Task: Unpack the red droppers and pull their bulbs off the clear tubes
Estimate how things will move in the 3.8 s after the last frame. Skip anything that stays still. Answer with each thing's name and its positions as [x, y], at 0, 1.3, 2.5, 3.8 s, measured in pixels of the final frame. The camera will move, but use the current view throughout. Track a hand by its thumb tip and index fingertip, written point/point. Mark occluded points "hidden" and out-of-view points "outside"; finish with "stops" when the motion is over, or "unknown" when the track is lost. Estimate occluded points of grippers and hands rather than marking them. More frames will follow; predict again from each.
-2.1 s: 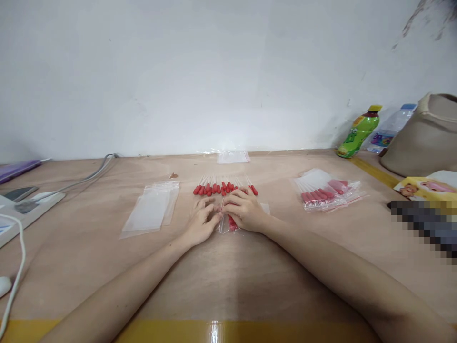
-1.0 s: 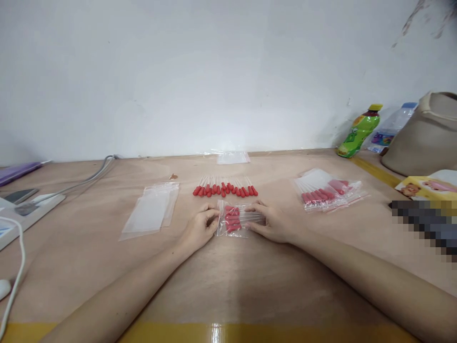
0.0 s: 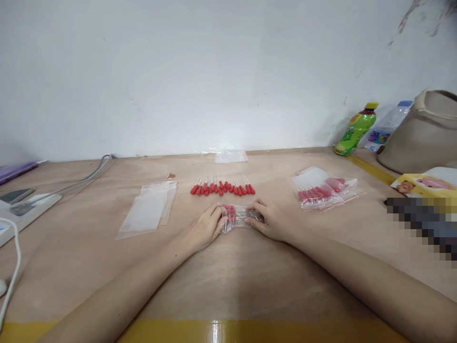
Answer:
bunch of red droppers: [233, 221] [220, 223] [170, 179] [206, 187]
left hand: [225, 220]/[229, 217] [221, 232]/[228, 215] [172, 181]/[172, 179] [214, 187]/[211, 186]

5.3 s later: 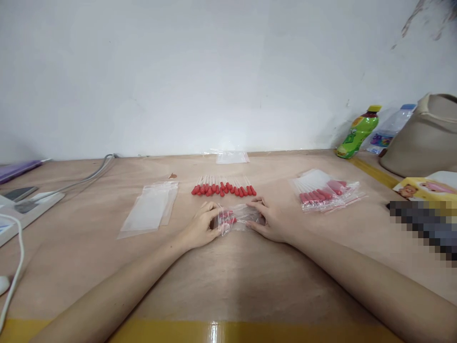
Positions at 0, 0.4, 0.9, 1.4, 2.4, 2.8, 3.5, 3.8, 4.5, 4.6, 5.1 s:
clear zip bag: [239, 218] [239, 220] [237, 221] [236, 221] [235, 220] [234, 220] [234, 220] [232, 221] [236, 226] [236, 226] [228, 229]
bunch of red droppers: [231, 218] [229, 220] [226, 221] [223, 220] [176, 190] [182, 177] [191, 189] stops
left hand: [228, 226]/[231, 213] [226, 228]/[230, 215] [221, 224]/[226, 219] [218, 221]/[224, 216] [171, 187]/[175, 182] [185, 179]/[187, 174] [196, 195]/[193, 188] [195, 198]/[188, 183] [227, 238]/[232, 211] [226, 237]/[229, 206] [218, 225]/[215, 206]
right hand: [249, 222]/[245, 208] [249, 222]/[246, 210] [249, 225]/[247, 210] [249, 224]/[246, 210] [249, 224]/[247, 211] [249, 224]/[247, 210] [249, 223]/[247, 210] [249, 222]/[247, 209] [251, 234]/[243, 210] [252, 221]/[248, 206] [307, 192]/[323, 182]

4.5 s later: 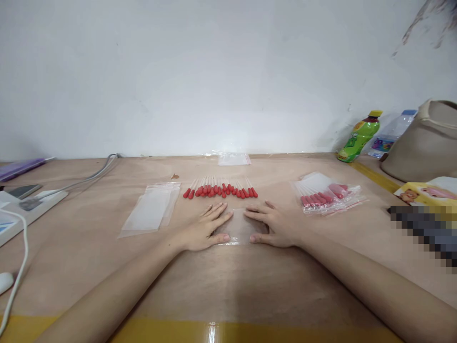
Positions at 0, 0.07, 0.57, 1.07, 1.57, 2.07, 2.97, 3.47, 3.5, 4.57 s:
clear zip bag: [238, 227] [238, 227] [229, 229] [158, 190] [161, 197] [156, 200] stops
clear zip bag: [315, 193] [315, 193] [313, 193] [314, 193] [294, 191] [240, 243] [229, 233] stops
bunch of red droppers: hidden hidden hidden hidden [292, 196] [242, 235] [231, 229] stops
bunch of red droppers: hidden hidden hidden hidden [301, 191] [242, 250] [229, 240] stops
left hand: [228, 239]/[233, 212] [227, 238]/[230, 208] [220, 226]/[217, 207] [151, 193]/[137, 177] [164, 191]/[160, 179] [235, 240]/[243, 211] [240, 221]/[249, 222] [243, 222]/[245, 225] [243, 222]/[244, 225] [239, 220]/[240, 224]
right hand: [252, 236]/[244, 211] [254, 223]/[250, 208] [308, 195]/[325, 185] [311, 189]/[322, 192] [295, 178]/[302, 183] [231, 225]/[233, 218] [238, 233]/[244, 219] [241, 230]/[249, 218] [240, 230]/[249, 217] [242, 226]/[247, 212]

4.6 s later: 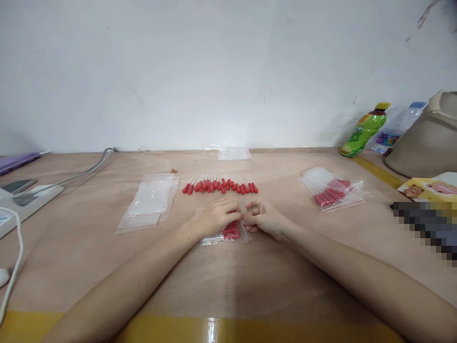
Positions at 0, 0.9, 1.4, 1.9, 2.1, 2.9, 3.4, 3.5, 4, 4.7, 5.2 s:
clear zip bag: [226, 231] [225, 233] [223, 228] [233, 224] [237, 219] [236, 216] stops
bunch of red droppers: [230, 227] [231, 226] [228, 220] [232, 217] [238, 214] [241, 210] [251, 199] [265, 188] [248, 184] stops
bunch of red droppers: [228, 235] [230, 235] [231, 230] [235, 229] [239, 225] [239, 222] [236, 219] stops
left hand: [239, 216]/[239, 220] [242, 218]/[241, 219] [228, 207]/[237, 207] [228, 240]/[232, 213] [232, 234]/[236, 208] [233, 229]/[238, 206] [230, 227]/[234, 205] [230, 227]/[234, 205] [230, 228]/[235, 207] [227, 220]/[234, 206] [229, 221]/[235, 204]
right hand: [241, 222]/[246, 207] [242, 219]/[246, 222] [247, 218]/[245, 213] [245, 220]/[243, 220] [246, 224]/[246, 218] [243, 213]/[245, 211] [262, 195]/[258, 193] [274, 185]/[271, 182] [249, 182]/[241, 180] [252, 210]/[251, 210] [244, 226]/[245, 214]

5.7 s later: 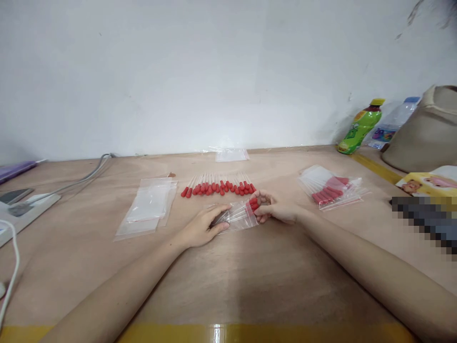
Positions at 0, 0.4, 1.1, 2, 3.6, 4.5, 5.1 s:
clear zip bag: [236, 215] [235, 216] [235, 218] [234, 220] [145, 202] stops
clear zip bag: [321, 188] [321, 188] [321, 188] [321, 188] [289, 202] [230, 218] [227, 218]
bunch of red droppers: [248, 207] [252, 206] [238, 185] [238, 184] [238, 184] [238, 184] hidden
bunch of red droppers: hidden hidden hidden hidden [291, 203] [234, 214] [233, 214]
left hand: [228, 224]/[233, 207] [228, 225]/[233, 208] [228, 225]/[233, 208] [227, 234]/[232, 207] unknown
right hand: [253, 215]/[252, 202] [259, 201]/[258, 195] [239, 179]/[229, 177] [251, 231]/[244, 222] [283, 192]/[289, 196] [253, 211]/[256, 217] [251, 217]/[253, 219]

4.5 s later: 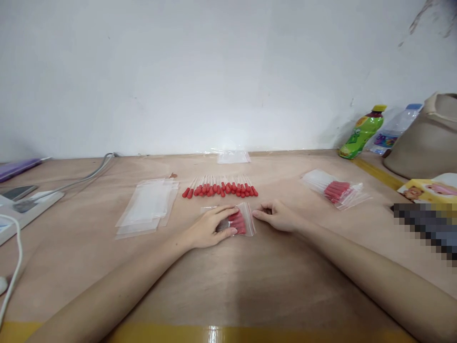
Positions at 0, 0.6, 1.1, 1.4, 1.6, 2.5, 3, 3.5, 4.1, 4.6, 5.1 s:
bunch of red droppers: [235, 216] [234, 216] hidden hidden hidden [232, 214] [237, 211] [266, 190] [260, 183] [257, 188] [256, 188]
left hand: [236, 231]/[241, 211] [244, 219]/[251, 207] [243, 215]/[253, 213] [242, 216]/[245, 217] [240, 216]/[239, 219] [230, 231]/[230, 208] stops
right hand: [253, 213]/[257, 220] [252, 219]/[254, 221] [251, 218]/[249, 220] [252, 217]/[248, 220] [253, 216]/[249, 221] [241, 218]/[242, 219] [239, 218]/[235, 213] [275, 187]/[270, 182] [262, 187]/[253, 182] [254, 196]/[253, 189] [249, 214]/[247, 215]

